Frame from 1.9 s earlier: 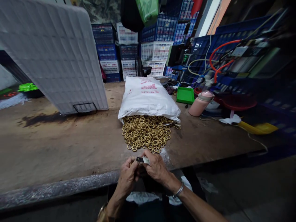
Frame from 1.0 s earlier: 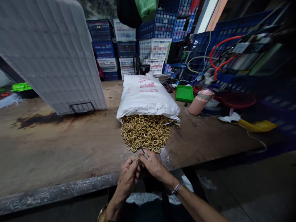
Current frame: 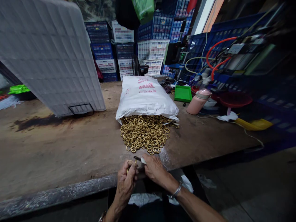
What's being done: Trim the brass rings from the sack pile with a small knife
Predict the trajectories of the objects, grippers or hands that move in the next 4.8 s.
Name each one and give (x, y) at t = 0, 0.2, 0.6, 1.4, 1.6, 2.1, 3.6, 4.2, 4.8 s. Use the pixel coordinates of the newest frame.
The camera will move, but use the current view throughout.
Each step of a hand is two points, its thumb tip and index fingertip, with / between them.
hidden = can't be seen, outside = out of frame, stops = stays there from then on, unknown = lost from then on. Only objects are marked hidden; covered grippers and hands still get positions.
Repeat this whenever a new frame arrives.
small knife with white-wrapped handle: (141, 160) (145, 153) (146, 142) (147, 146) (147, 146) (145, 149) (139, 155) (139, 150) (139, 155)
handful of brass rings: (132, 170) (132, 173) (130, 175) (132, 161) (132, 161) hidden hidden (125, 171) (126, 170)
brass ring: hidden hidden hidden (140, 153) (140, 155) (138, 155) (134, 156) (130, 155) (130, 158)
left hand: (136, 164)/(136, 170) (135, 164)/(135, 170) (133, 161)/(134, 162) (140, 157)/(140, 152) (140, 159)/(140, 154) (138, 154)/(139, 158) (134, 155)/(134, 161) (127, 157)/(128, 161) (127, 156)/(127, 160)
right hand: (148, 165)/(143, 161) (151, 157)/(147, 153) (149, 144)/(149, 142) (142, 150)/(144, 153) (141, 151)/(142, 153) (140, 149)/(142, 156) (145, 160)/(140, 158) (134, 151)/(134, 158) (133, 154)/(134, 157)

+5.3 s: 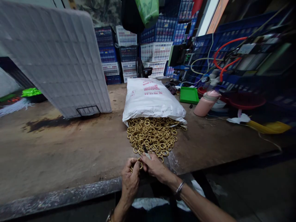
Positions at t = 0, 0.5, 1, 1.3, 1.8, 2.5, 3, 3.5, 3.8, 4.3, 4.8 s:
small knife with white-wrapped handle: (147, 154) (146, 156) (149, 156) (142, 164) (171, 152) (163, 154) (164, 164) (165, 160) (165, 164) (158, 170) (159, 163)
handful of brass rings: (132, 169) (138, 175) (138, 175) (137, 174) (155, 204) hidden hidden hidden hidden hidden hidden
brass ring: hidden hidden hidden hidden (160, 159) (160, 159) (159, 165) (156, 166) (156, 166) (157, 166) (161, 175)
left hand: (139, 161)/(139, 163) (140, 162)/(139, 166) (138, 161)/(138, 165) (138, 161)/(138, 165) (161, 192)/(158, 199) unknown
right hand: (141, 156)/(143, 164) (140, 159)/(142, 161) (145, 156)/(144, 161) (149, 167)/(143, 164) (169, 153)/(167, 155) (167, 157)/(165, 151) (163, 165)/(160, 163) (159, 160)/(161, 167) (159, 161)/(161, 167) (164, 174)/(159, 171) (168, 171)/(162, 165)

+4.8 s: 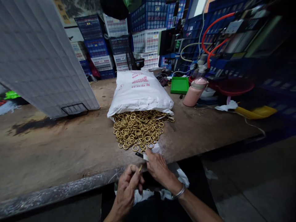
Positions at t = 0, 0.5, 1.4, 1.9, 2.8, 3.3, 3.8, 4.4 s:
small knife with white-wrapped handle: (143, 157) (144, 151) (144, 157) (143, 161) (134, 154) (138, 150) (138, 152) (139, 154)
brass ring: (140, 168) (132, 167) hidden hidden hidden hidden hidden hidden
brass ring: hidden hidden (136, 161) (136, 160) (127, 164) hidden hidden hidden
handful of brass rings: hidden hidden hidden hidden (124, 179) (121, 173) hidden hidden
brass ring: hidden hidden hidden hidden hidden (136, 153) (132, 160) (131, 160)
left hand: (140, 168)/(139, 175) (132, 165)/(133, 161) (136, 160)/(137, 166) (133, 161)/(133, 164) (126, 162)/(129, 168) (123, 159)/(124, 162) (130, 158)/(131, 160) (130, 159)/(131, 166)
right hand: (150, 163)/(145, 158) (148, 154)/(147, 150) (138, 155)/(141, 161) (142, 162)/(138, 164) (141, 159)/(137, 150) (138, 153)/(137, 153) unknown

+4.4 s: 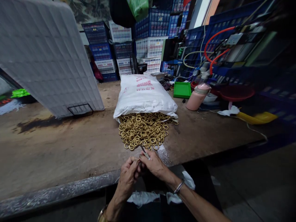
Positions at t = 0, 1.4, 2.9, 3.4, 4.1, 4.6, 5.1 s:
small knife with white-wrapped handle: (146, 154) (142, 144) (145, 146) (145, 145) (140, 155) (145, 140) (142, 145)
handful of brass rings: hidden (129, 173) hidden hidden hidden (129, 168) (128, 164)
brass ring: (138, 160) (132, 162) hidden hidden hidden hidden hidden
brass ring: hidden hidden (138, 150) (137, 152) (134, 153) (132, 157) hidden
left hand: (138, 159)/(139, 166) (132, 159)/(133, 158) (138, 150)/(140, 156) (137, 151)/(138, 157) (135, 154)/(135, 159) (131, 155)/(134, 160) (130, 151)/(131, 154)
right hand: (141, 155)/(141, 160) (147, 146)/(147, 143) (139, 147)/(141, 153) (140, 148)/(140, 154) (147, 159)/(142, 155) (149, 142)/(148, 140) (145, 148)/(140, 144)

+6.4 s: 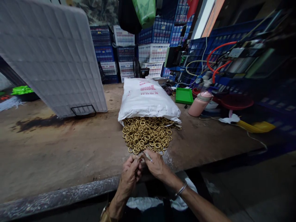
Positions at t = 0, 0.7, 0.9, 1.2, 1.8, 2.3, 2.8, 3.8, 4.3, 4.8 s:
small knife with white-wrapped handle: (148, 156) (149, 147) (146, 147) (147, 146) (145, 154) (147, 152) (144, 159) (145, 151) (144, 156) (150, 154)
brass ring: (141, 158) (136, 165) hidden hidden hidden hidden hidden hidden hidden hidden
left hand: (139, 157)/(139, 162) (134, 161)/(137, 165) (134, 161)/(136, 161) (135, 161)/(137, 163) (139, 154)/(141, 159) (141, 156)/(141, 162) (140, 158)/(140, 162) (131, 163)/(134, 163) (137, 157)/(138, 160) (144, 154)/(144, 159)
right hand: (145, 157)/(144, 160) (153, 151)/(151, 149) (150, 149)/(149, 147) (151, 148)/(149, 145) (146, 156)/(143, 155) (141, 151)/(145, 158) (150, 164)/(145, 162) (148, 155)/(147, 150) (150, 162)/(144, 156) (145, 153)/(146, 157)

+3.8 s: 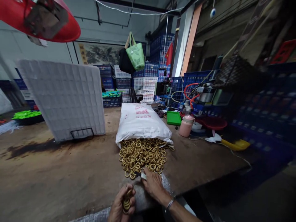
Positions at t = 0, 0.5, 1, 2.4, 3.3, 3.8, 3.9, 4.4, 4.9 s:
small knife with white-wrapped handle: (142, 175) (141, 179) (147, 177) (144, 183) (145, 172) (141, 170) (141, 170) (143, 176) (144, 175)
handful of brass rings: (127, 202) hidden hidden hidden (137, 196) (132, 195) (132, 194) hidden hidden
brass ring: hidden (137, 184) (140, 178) (140, 178) (141, 180) hidden hidden hidden hidden
left hand: (129, 186)/(131, 188) (134, 179)/(135, 184) (141, 176)/(141, 183) (141, 176)/(139, 183) (139, 180)/(139, 188) (135, 181)/(135, 179) (134, 180)/(135, 181) (136, 176)/(137, 179) (138, 178)/(138, 185)
right hand: (145, 180)/(144, 174) (147, 186)/(141, 180) (142, 176)/(143, 180) (148, 186)/(142, 185) (151, 178)/(147, 175) (145, 172)/(143, 168) (146, 172)/(144, 168) (140, 176)/(140, 177) (137, 174)/(141, 179)

